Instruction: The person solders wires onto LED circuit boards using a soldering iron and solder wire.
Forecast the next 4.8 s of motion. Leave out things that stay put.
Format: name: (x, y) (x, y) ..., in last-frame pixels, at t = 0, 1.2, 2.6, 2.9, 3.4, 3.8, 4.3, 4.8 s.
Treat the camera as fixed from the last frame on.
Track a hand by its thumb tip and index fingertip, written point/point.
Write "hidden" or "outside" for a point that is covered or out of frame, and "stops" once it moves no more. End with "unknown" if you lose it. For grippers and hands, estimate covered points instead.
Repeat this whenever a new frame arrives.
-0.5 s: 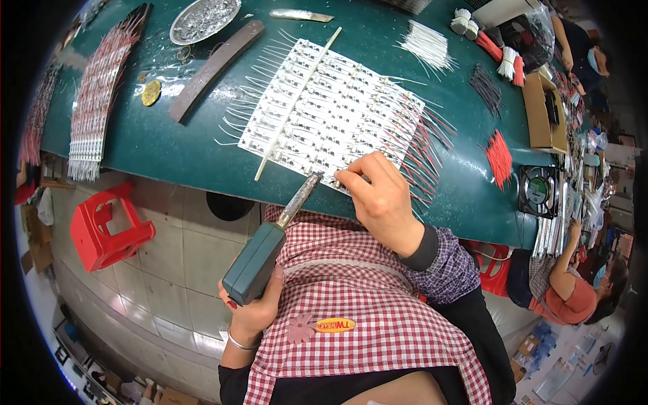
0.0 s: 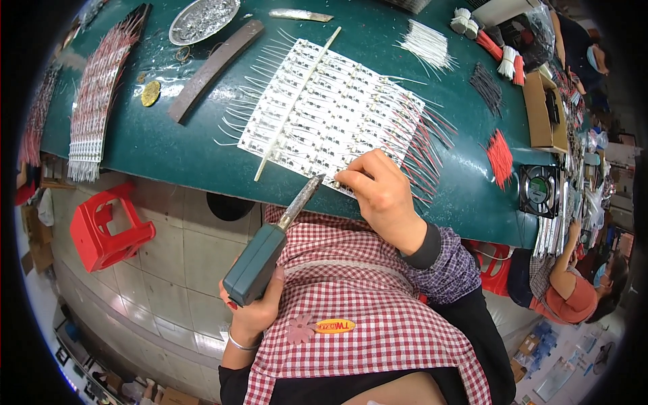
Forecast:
dark green soldering gun: (266, 243) (250, 241) (260, 243) (237, 239) (214, 239) (191, 241) (200, 225) (208, 212)
few thin white wires: (362, 174) (359, 170) (359, 168) (352, 188) (336, 140) (306, 61) (418, 52) (411, 81)
left hand: (278, 269)/(269, 259) (266, 271)/(255, 256) (276, 271)/(266, 259) (258, 269)/(243, 252) (240, 264)/(219, 244) (224, 261)/(199, 245) (226, 247)/(203, 230) (234, 237)/(213, 219)
right hand: (356, 183)/(343, 175) (349, 184)/(339, 178) (351, 180)/(342, 174) (341, 196)/(333, 190) (328, 203)/(331, 197) (261, 43)/(247, 32) (397, 54)/(394, 47) (402, 84)/(399, 76)

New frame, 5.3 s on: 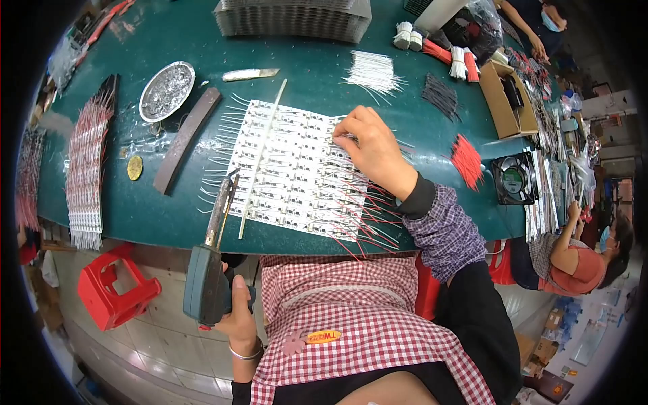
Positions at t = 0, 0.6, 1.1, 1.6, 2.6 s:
dark green soldering gun: (210, 261) (208, 257) (210, 250) (210, 250) (212, 242)
few thin white wires: (350, 136) (352, 118) (387, 109) (359, 79) hidden
left hand: (235, 279)/(215, 264) (236, 276)/(217, 260) (235, 270)/(217, 255) (234, 271)/(217, 256) (237, 263)/(221, 249)
right hand: (340, 140)/(339, 135) (342, 120)/(347, 117) (379, 83)/(371, 85) (357, 82)/(354, 75) (353, 82)/(360, 54)

